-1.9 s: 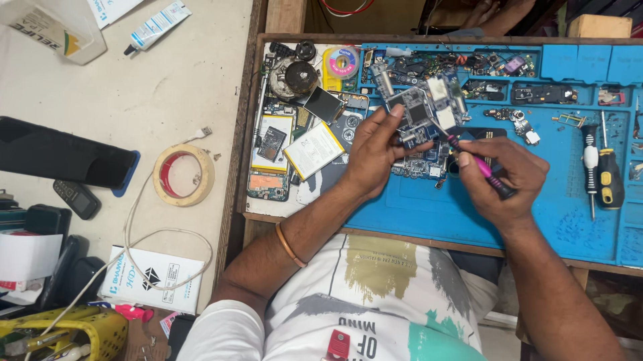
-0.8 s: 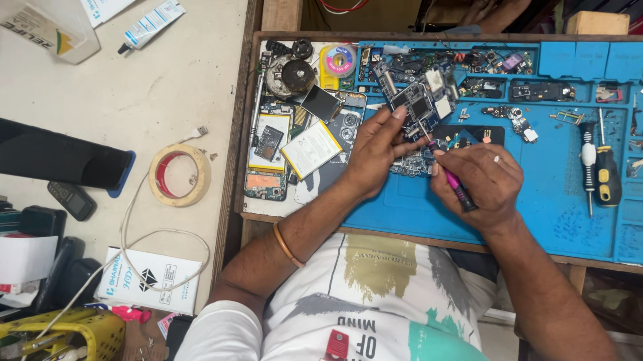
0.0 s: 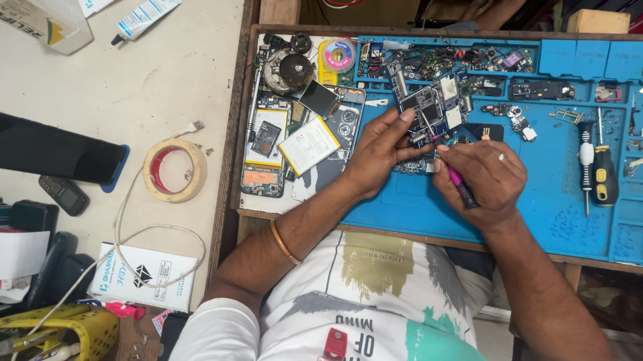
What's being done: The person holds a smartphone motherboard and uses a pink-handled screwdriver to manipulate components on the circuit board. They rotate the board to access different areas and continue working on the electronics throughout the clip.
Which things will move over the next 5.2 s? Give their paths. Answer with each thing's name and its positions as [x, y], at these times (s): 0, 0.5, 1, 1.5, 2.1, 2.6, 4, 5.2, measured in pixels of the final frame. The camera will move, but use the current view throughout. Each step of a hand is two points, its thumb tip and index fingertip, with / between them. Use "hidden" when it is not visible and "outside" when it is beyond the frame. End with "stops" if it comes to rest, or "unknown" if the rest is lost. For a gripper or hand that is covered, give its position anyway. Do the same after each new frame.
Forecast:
blue motherboard: [433, 106] [439, 115] [434, 112] [427, 108] [418, 106] [419, 97] [421, 100] [419, 104]
pink-handled screwdriver: [450, 168] [486, 149] [499, 144] [486, 153] [468, 158] [461, 164] [470, 156] [472, 157]
left hand: [405, 115]/[425, 111] [413, 121]/[431, 110] [408, 118]/[426, 110] [401, 108]/[419, 108] [392, 106]/[411, 104] [392, 105]/[409, 106] stops
right hand: [437, 160]/[443, 151] [484, 139]/[480, 140] [494, 135]/[489, 137] [474, 145]/[477, 142] [457, 151]/[461, 144] [447, 156]/[453, 148] [457, 151]/[461, 141] [462, 151]/[466, 146]

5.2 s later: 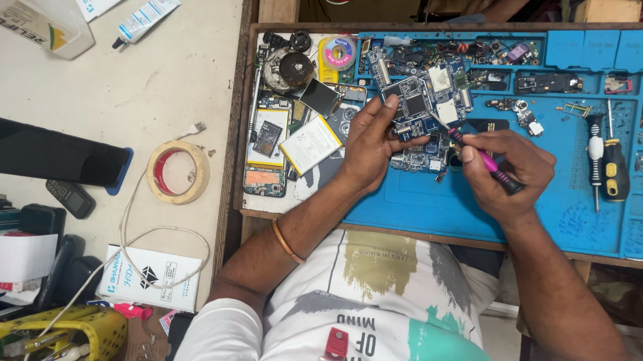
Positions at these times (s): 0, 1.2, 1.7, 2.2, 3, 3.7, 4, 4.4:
blue motherboard: [424, 97] [438, 103] [440, 97] [445, 98] [433, 101] [425, 95] [423, 99] [425, 101]
pink-handled screwdriver: [477, 153] [475, 155] [472, 158] [478, 156] [453, 160] [451, 164] [477, 152] [473, 155]
left hand: [392, 100]/[410, 98] [417, 116]/[432, 104] [423, 121]/[432, 91] [424, 123]/[432, 95] [404, 105]/[428, 107] [393, 97]/[414, 96] stops
right hand: [467, 147]/[472, 142] [467, 149]/[473, 141] [464, 151]/[468, 143] [464, 151]/[470, 142] [444, 154]/[449, 146] [442, 157]/[445, 149] [462, 146]/[464, 141] [462, 149]/[466, 144]

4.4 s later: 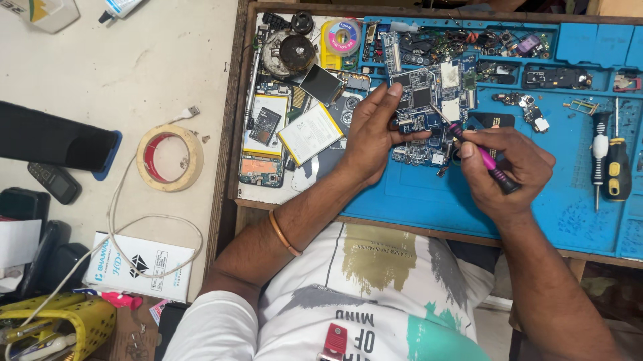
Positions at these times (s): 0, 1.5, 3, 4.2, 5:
blue motherboard: [431, 93] [450, 95] [455, 114] [437, 84] [447, 90]
pink-handled screwdriver: [478, 150] [492, 147] [515, 129] [451, 162] [451, 162]
left hand: [396, 88]/[418, 86] [422, 108]/[437, 98] [427, 113]/[445, 109] [408, 96]/[426, 96] [414, 101]/[434, 97]
right hand: [467, 144]/[472, 139] [484, 139]/[486, 135] [519, 121]/[510, 123] [438, 155]/[442, 140] [439, 151]/[442, 137]

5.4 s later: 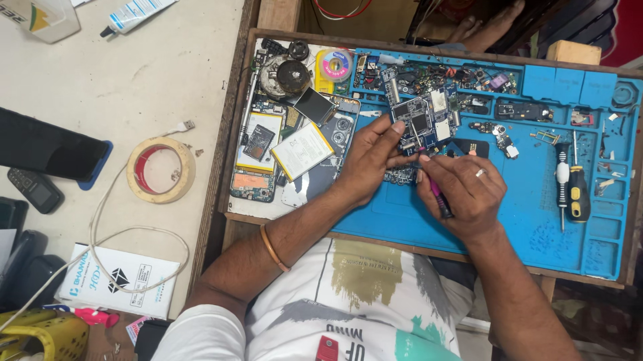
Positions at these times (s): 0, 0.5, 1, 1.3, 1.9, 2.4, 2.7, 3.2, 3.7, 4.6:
pink-handled screwdriver: [431, 182] [461, 170] [474, 163] [464, 170] [459, 175] [459, 177] [455, 178] [456, 178] [451, 179] [455, 171]
right hand: [421, 173]/[423, 159] [450, 163]/[450, 151] [460, 158]/[459, 147] [453, 163]/[456, 149] [448, 168]/[452, 156] [448, 166]/[453, 154] [443, 168]/[448, 158] [445, 169]/[450, 158] [440, 171]/[445, 161] [447, 168]/[450, 157]

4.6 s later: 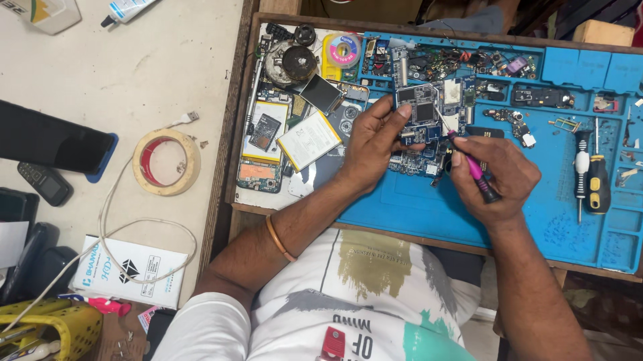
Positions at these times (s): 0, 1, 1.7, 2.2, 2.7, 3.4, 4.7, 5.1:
pink-handled screwdriver: [466, 157] [481, 159] [456, 164] [452, 170] [458, 167] [471, 157] [481, 140] [485, 143]
left hand: [405, 108]/[418, 109] [421, 121]/[434, 102] [411, 112]/[430, 106] [403, 109]/[420, 103] [399, 105]/[414, 102] [411, 110]/[418, 104] [407, 100]/[414, 92] [411, 101]/[418, 93]
right hand: [458, 155]/[462, 143] [470, 151]/[472, 145] [447, 156]/[451, 146] [442, 159]/[444, 150] [453, 156]/[455, 147] [461, 151]/[464, 143] [470, 136]/[479, 112] [470, 136]/[480, 114]

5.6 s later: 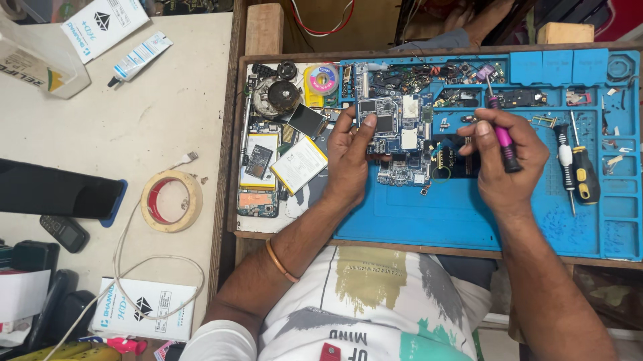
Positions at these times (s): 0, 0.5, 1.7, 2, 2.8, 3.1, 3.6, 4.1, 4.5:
blue motherboard: [393, 122] [398, 128] [396, 118] [402, 120] [399, 123] [406, 134] [402, 143] stops
pink-handled screwdriver: [500, 128] [485, 128] [565, 126] outside [485, 135] [476, 133] [462, 140] [459, 144] [460, 146]
left hand: [374, 118]/[378, 107] [374, 121]/[377, 104] [378, 115]/[375, 98] [384, 118]/[382, 99] [382, 125]/[379, 106] [386, 130]/[389, 116] [388, 133]/[390, 111] [383, 131]/[392, 114] [373, 124]/[392, 115]
right hand: [480, 125]/[477, 115] [456, 139]/[469, 116] [540, 132]/[544, 114] outside [441, 149]/[464, 118] [419, 171]/[458, 115] [411, 184]/[445, 121] [410, 187]/[442, 124] [409, 188]/[442, 127]

